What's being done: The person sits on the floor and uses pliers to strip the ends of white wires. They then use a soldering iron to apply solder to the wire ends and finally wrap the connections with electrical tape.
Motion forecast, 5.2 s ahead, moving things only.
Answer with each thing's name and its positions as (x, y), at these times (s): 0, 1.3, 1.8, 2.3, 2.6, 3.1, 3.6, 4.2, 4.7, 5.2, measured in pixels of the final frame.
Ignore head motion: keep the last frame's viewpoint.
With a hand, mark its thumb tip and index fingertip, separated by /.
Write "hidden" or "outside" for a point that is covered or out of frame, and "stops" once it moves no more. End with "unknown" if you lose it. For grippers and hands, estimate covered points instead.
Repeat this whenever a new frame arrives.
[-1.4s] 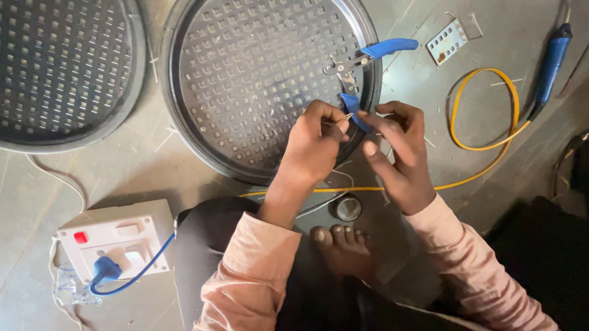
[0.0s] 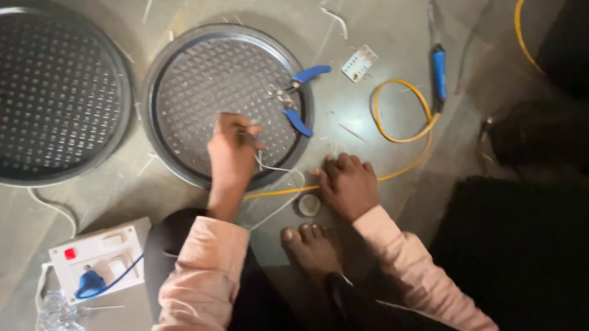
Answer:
thin white wire: (291, 172) hidden hidden hidden (234, 143) (261, 163) (282, 182) (278, 179) (269, 172) (273, 179)
small metal connector: hidden hidden outside outside (241, 73) (298, 99) (368, 159) (343, 150) (260, 118) (259, 121)
left hand: (242, 126)/(245, 120) (243, 106)/(244, 97) (246, 102)/(246, 100) (199, 87)/(198, 85) (211, 89)/(208, 90) (244, 108)/(240, 105) (254, 132)/(249, 129) (242, 124)/(240, 122) (239, 115)/(238, 116) (246, 128)/(248, 129)
right hand: (318, 172)/(329, 162) outside outside outside (246, 68)/(244, 64) (293, 106)/(291, 99) (359, 158)/(360, 155) (332, 151)/(341, 144) (271, 118)/(262, 113) (270, 119)/(263, 115)

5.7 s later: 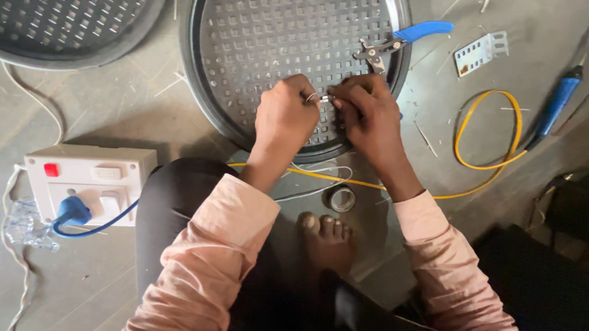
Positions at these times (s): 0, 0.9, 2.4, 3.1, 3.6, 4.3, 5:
thin white wire: (322, 169) (333, 166) (338, 162) (351, 159) stops
small metal connector: (326, 98) (324, 99) (328, 96) (341, 92) stops
blue soldering iron with yellow cord: (559, 101) (559, 101) (559, 101) (559, 101) (572, 99) outside (586, 81)
left hand: (313, 100)/(311, 99) (315, 102)/(313, 101) (319, 96)/(314, 94) (326, 91)/(321, 92) stops
right hand: (340, 101)/(334, 89) (338, 101)/(337, 89) (338, 100)/(337, 86) (400, 89)/(410, 74) (557, 107)/outside outside outside

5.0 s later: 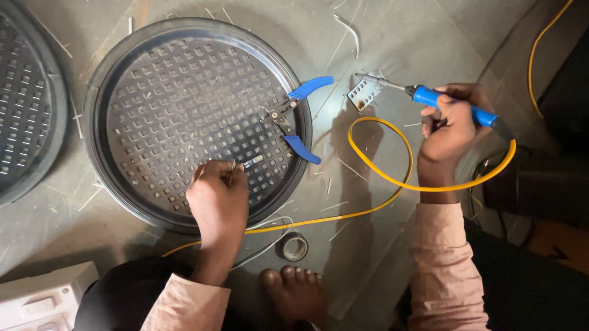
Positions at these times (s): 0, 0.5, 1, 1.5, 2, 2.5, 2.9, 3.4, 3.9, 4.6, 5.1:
blue soldering iron with yellow cord: (440, 101) (439, 101) (444, 103) (445, 108) (419, 185) (326, 224) (309, 223) (306, 223) (302, 229) (295, 234) (275, 209)
right hand: (448, 99)/(445, 95) (452, 96)/(447, 94) (459, 96)/(446, 96) (463, 103)/(443, 107) (422, 190)/(413, 168) (317, 236)/(324, 212) (296, 231)/(300, 204) (293, 231)/(293, 206) (295, 231)/(285, 211) (291, 235)/(277, 212) (274, 213)/(252, 190)

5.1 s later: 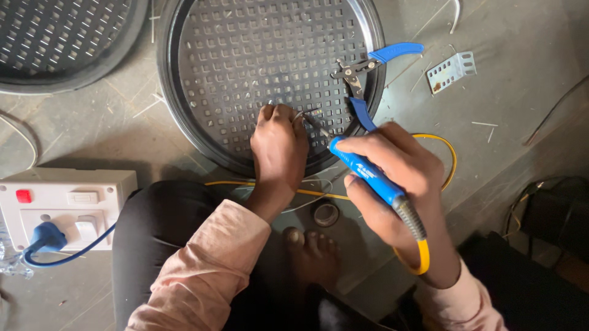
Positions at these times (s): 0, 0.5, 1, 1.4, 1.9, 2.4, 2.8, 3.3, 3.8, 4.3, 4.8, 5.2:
blue soldering iron with yellow cord: (363, 168) (384, 170) (384, 172) (490, 135) (522, 113) (523, 112) (512, 118) (476, 153) (347, 99) (344, 92) (345, 96) (343, 98)
left hand: (296, 120)/(292, 118) (294, 120)/(292, 119) (293, 122)/(291, 120) (295, 121)/(291, 119) (293, 124)/(289, 122) (293, 123)/(290, 122) (296, 121)/(291, 119) (297, 122)/(295, 120) (296, 123)/(296, 118) (300, 133)/(307, 126) (301, 128)/(301, 126) (302, 128)/(299, 126)
right hand: (355, 172)/(346, 141) (370, 171)/(359, 138) (374, 176)/(365, 145) (524, 135)/(497, 125) (545, 117)/(535, 109) (558, 110)/(532, 101) (545, 114)/(522, 112) (492, 166)/(480, 144) (325, 123)/(327, 110) (324, 112)/(327, 111) (332, 124)/(326, 110) (333, 124)/(325, 110)

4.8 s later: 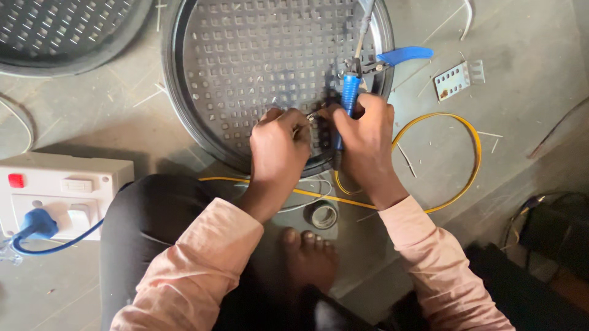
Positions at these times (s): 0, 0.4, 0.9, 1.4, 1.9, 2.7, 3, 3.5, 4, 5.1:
thin white wire: (321, 180) (321, 183) (322, 182) (321, 181) (319, 180) (320, 185) (320, 185) (320, 185) (320, 185) (298, 211)
blue soldering iron with yellow cord: (349, 97) (347, 99) (347, 99) (348, 97) (345, 98) (410, 200) (393, 200) (387, 202) (376, 212) (355, 216)
right hand: (334, 125)/(329, 110) (336, 125)/(328, 110) (332, 123)/(331, 106) (328, 121)/(330, 106) (326, 122)/(329, 107) (395, 199)/(408, 182) (379, 206)/(383, 185) (366, 201)/(373, 183) (363, 210)/(360, 188) (347, 224)/(338, 192)

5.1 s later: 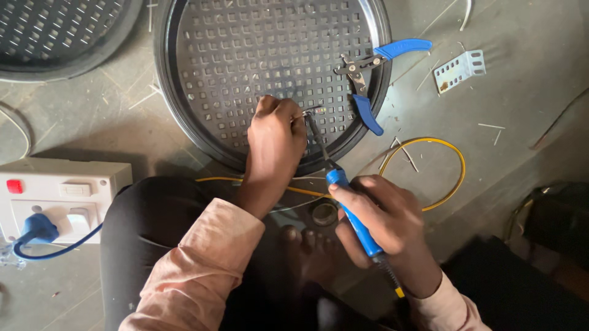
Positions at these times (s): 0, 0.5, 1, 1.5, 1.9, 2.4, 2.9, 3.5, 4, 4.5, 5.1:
thin white wire: (296, 206) (298, 207) (296, 207) (295, 207) (297, 207) (301, 207) (321, 177) (323, 175) (325, 171) (330, 175) (331, 175)
small metal connector: (316, 110) (316, 111) (316, 111) (317, 111) (317, 110) (317, 112) (317, 110) (318, 109) (336, 105) (340, 105) (348, 121)
blue soldering iron with yellow cord: (352, 210) (346, 217) (345, 218) (346, 220) (347, 219) (384, 223) (502, 126) (524, 107) stops
left hand: (296, 118)/(296, 115) (297, 116)/(299, 112) (298, 116)/(299, 113) (297, 119)/(299, 115) (298, 121)/(299, 117) (297, 119)/(297, 117) (297, 118)/(298, 116) (297, 118)/(299, 115) (315, 117)/(314, 113) (320, 116)/(319, 114) (334, 128)/(334, 122)
right hand: (345, 218)/(334, 186) (331, 227)/(329, 197) (337, 227)/(330, 197) (336, 229)/(332, 198) (342, 223)/(333, 197) (369, 203)/(377, 183) (505, 117)/(520, 107) (533, 131)/(549, 121) (420, 117)/(432, 119) (386, 178)/(395, 178) (365, 119)/(359, 116)

